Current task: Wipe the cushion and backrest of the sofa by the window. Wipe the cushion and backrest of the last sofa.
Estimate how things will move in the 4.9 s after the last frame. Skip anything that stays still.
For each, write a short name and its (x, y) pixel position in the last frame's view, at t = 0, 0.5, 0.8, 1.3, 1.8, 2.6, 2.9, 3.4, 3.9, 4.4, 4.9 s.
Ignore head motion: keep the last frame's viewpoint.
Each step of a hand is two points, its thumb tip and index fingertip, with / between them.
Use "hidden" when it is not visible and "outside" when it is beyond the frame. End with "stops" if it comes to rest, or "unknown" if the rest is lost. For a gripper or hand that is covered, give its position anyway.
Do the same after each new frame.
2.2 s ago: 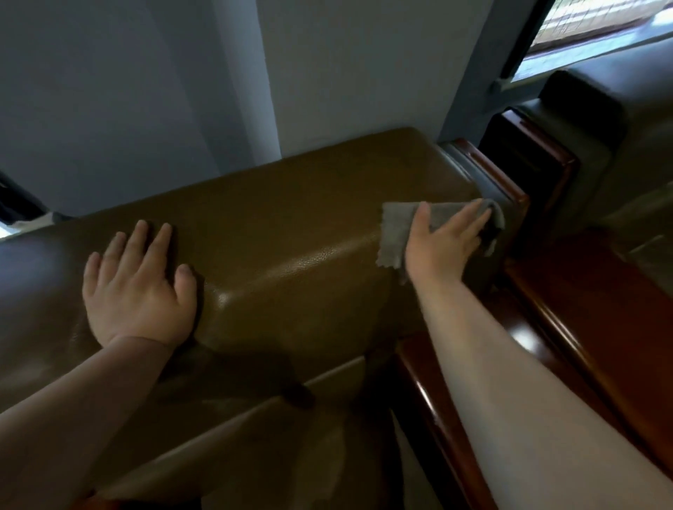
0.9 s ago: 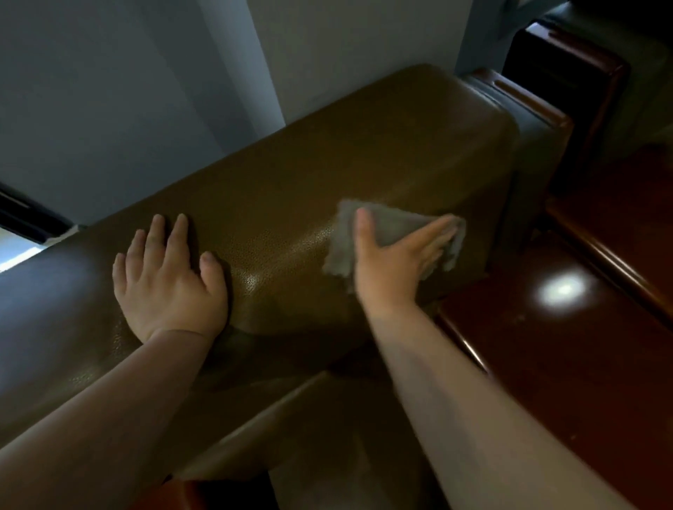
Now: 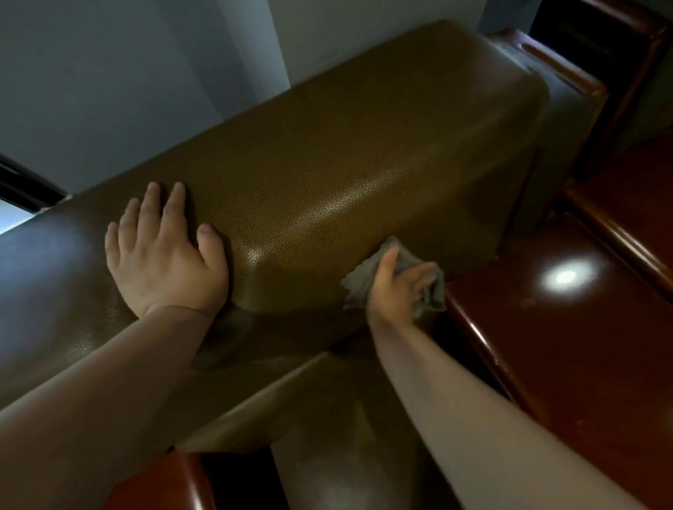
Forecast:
gray cleaning cloth: (392, 281) (321, 284) (284, 303) (144, 382) (85, 452) (223, 377) (175, 330) outside outside outside hidden
left hand: (199, 222)/(168, 184) (204, 224)/(174, 186) (199, 227)/(182, 184) (6, 358)/outside outside (16, 366)/outside (10, 362)/outside (25, 437)/outside outside outside outside
right hand: (395, 244)/(429, 262) (314, 246)/(384, 267) (219, 265)/(334, 271) (71, 363)/(216, 350) (39, 424)/(139, 413) (219, 355)/(271, 360) (108, 349)/(172, 304) outside/(217, 499) outside outside unknown

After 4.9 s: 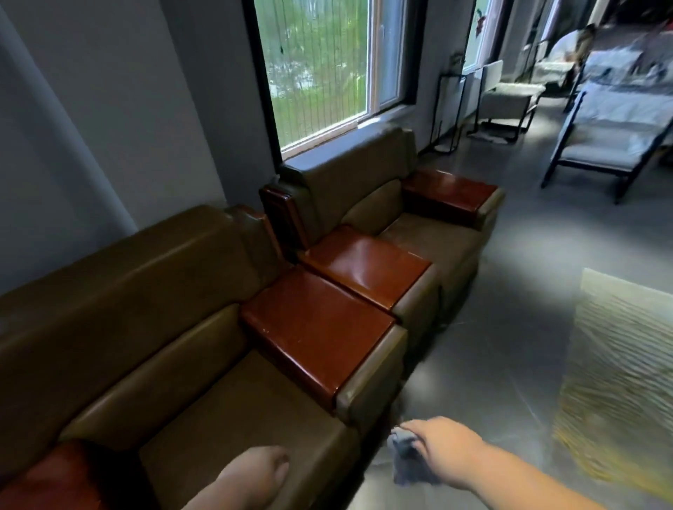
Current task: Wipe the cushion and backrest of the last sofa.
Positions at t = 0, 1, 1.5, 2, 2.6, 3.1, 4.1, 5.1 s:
gray cleaning cloth: (410, 456) (514, 326) (503, 272) (507, 243) (475, 241) (443, 244) (436, 259) (430, 263)
left hand: (292, 458)/(294, 450) (442, 305)/(438, 306) (437, 266)/(434, 269) (441, 243)/(439, 245) (430, 238)/(428, 241) (418, 247)/(415, 247) (422, 254)/(417, 260) (422, 254)/(417, 260)
right hand: (408, 438)/(405, 438) (519, 321)/(504, 321) (499, 259)/(499, 275) (502, 237)/(501, 240) (472, 236)/(474, 240) (444, 243)/(444, 246) (429, 264)/(435, 258) (431, 269)/(425, 263)

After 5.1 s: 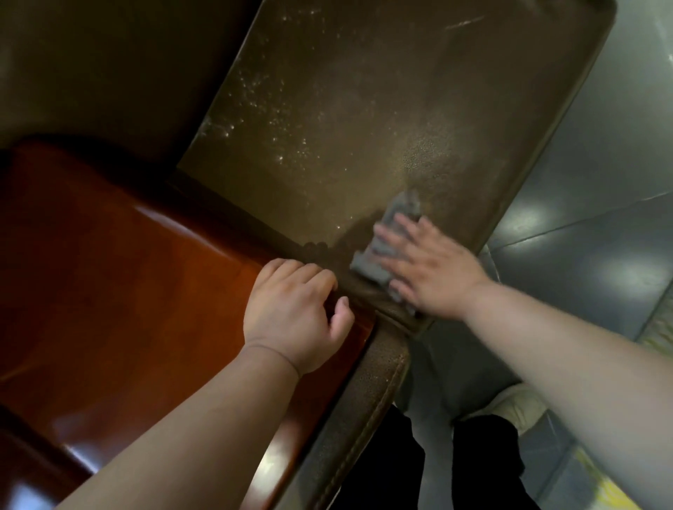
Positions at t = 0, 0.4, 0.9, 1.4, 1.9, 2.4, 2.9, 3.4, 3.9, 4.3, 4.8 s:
gray cleaning cloth: (389, 246) (363, 230) (339, 188) (430, 173) (467, 184) (472, 186) (492, 152) (520, 97) (535, 87) (538, 35) (568, 17)
left hand: (344, 293)/(331, 298) (342, 293)/(329, 297) (338, 291)/(325, 295) (340, 288)/(328, 296) (342, 288)/(332, 288) (345, 287)/(332, 287) (413, 227)/(383, 195) (421, 213)/(381, 184) (411, 200)/(370, 174) (410, 202)/(368, 178) (430, 153)/(394, 124)
right hand: (391, 276)/(373, 240) (365, 266)/(345, 234) (341, 222)/(321, 191) (408, 207)/(411, 166) (435, 206)/(452, 165) (435, 216)/(459, 172) (450, 187)/(472, 140) (484, 138)/(496, 94) (494, 128)/(509, 81) (504, 76)/(519, 29) (541, 48)/(560, 8)

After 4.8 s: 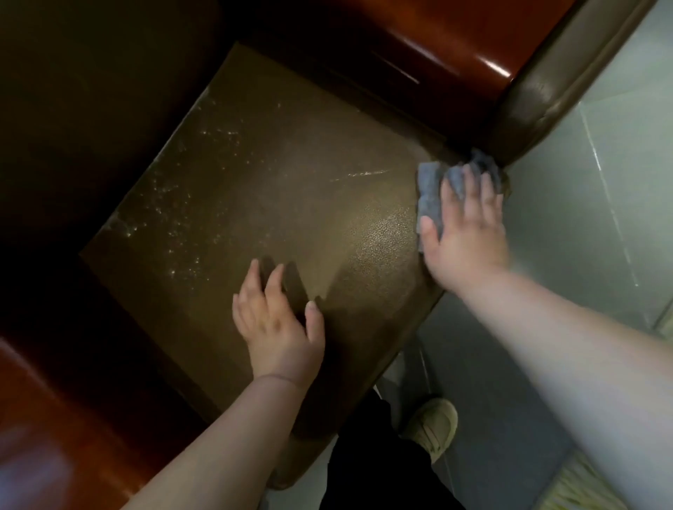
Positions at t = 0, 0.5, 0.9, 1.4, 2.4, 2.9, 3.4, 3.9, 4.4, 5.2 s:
gray cleaning cloth: (455, 191) (395, 187) (388, 154) (357, 166) (251, 223) (191, 251) (174, 272) (147, 320) (149, 302) (100, 252)
left hand: (312, 301)/(280, 266) (323, 294)/(294, 256) (325, 296)/(296, 257) (325, 297)/(297, 257) (225, 345)/(180, 347) (223, 352)/(183, 348) (59, 348)/(73, 328) (51, 349)/(53, 323) (20, 340)/outside outside
right hand: (428, 217)/(453, 178) (368, 230)/(379, 182) (370, 182)/(382, 137) (340, 206)/(345, 160) (239, 264)/(228, 225) (194, 290)/(179, 260) (173, 313)/(155, 280) (157, 360)/(147, 342) (163, 342)/(146, 321) (97, 285)/(87, 252)

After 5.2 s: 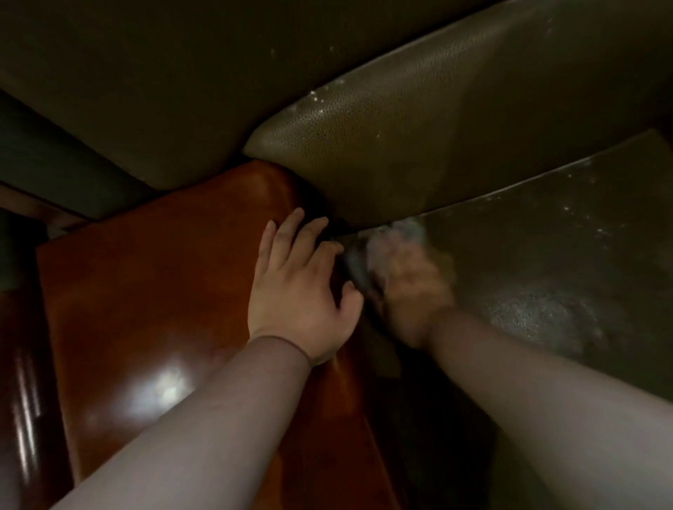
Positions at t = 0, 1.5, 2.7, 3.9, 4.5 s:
gray cleaning cloth: (387, 256) (415, 261) (597, 183) (593, 263) (614, 200)
left hand: (350, 282)/(336, 250) (344, 280)/(332, 263) (512, 246)/(481, 208) (516, 244)/(484, 207) (538, 223)/(493, 193)
right hand: (369, 287)/(370, 244) (417, 289)/(401, 247) (594, 197)/(589, 160) (592, 306)/(579, 261) (610, 235)/(606, 190)

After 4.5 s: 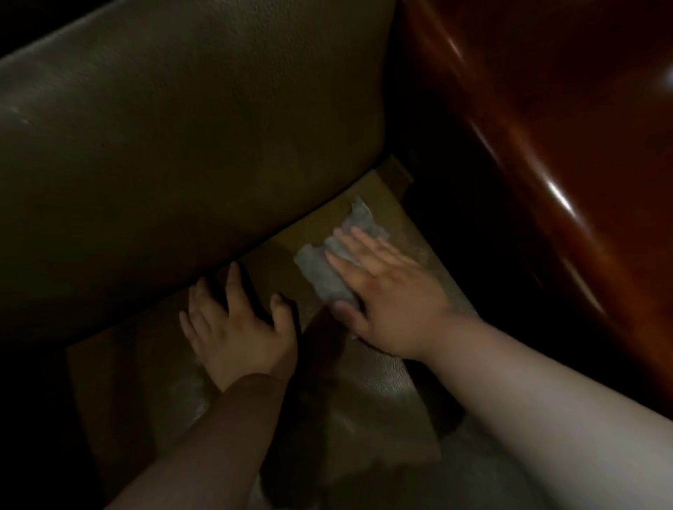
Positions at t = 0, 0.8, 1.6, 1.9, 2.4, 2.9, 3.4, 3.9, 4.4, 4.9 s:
gray cleaning cloth: (341, 259) (375, 202) (373, 245) (308, 369) (241, 407) (308, 416) (452, 354) (526, 413) (557, 487) outside
left hand: (271, 298)/(225, 270) (272, 300)/(229, 272) (270, 303)/(233, 271) (238, 326)/(236, 281) (158, 439)/(127, 388) (198, 445)/(172, 388) (326, 418)/(293, 353) (323, 417)/(296, 357) (320, 415)/(293, 358) (313, 483)/(289, 415)
right hand: (338, 300)/(338, 247) (357, 216)/(375, 183) (363, 261)/(376, 215) (302, 426)/(288, 360) (243, 450)/(238, 378) (301, 470)/(295, 392) (439, 390)/(451, 328) (510, 438)/(538, 384) (514, 509)/(555, 453) outside/(569, 477)

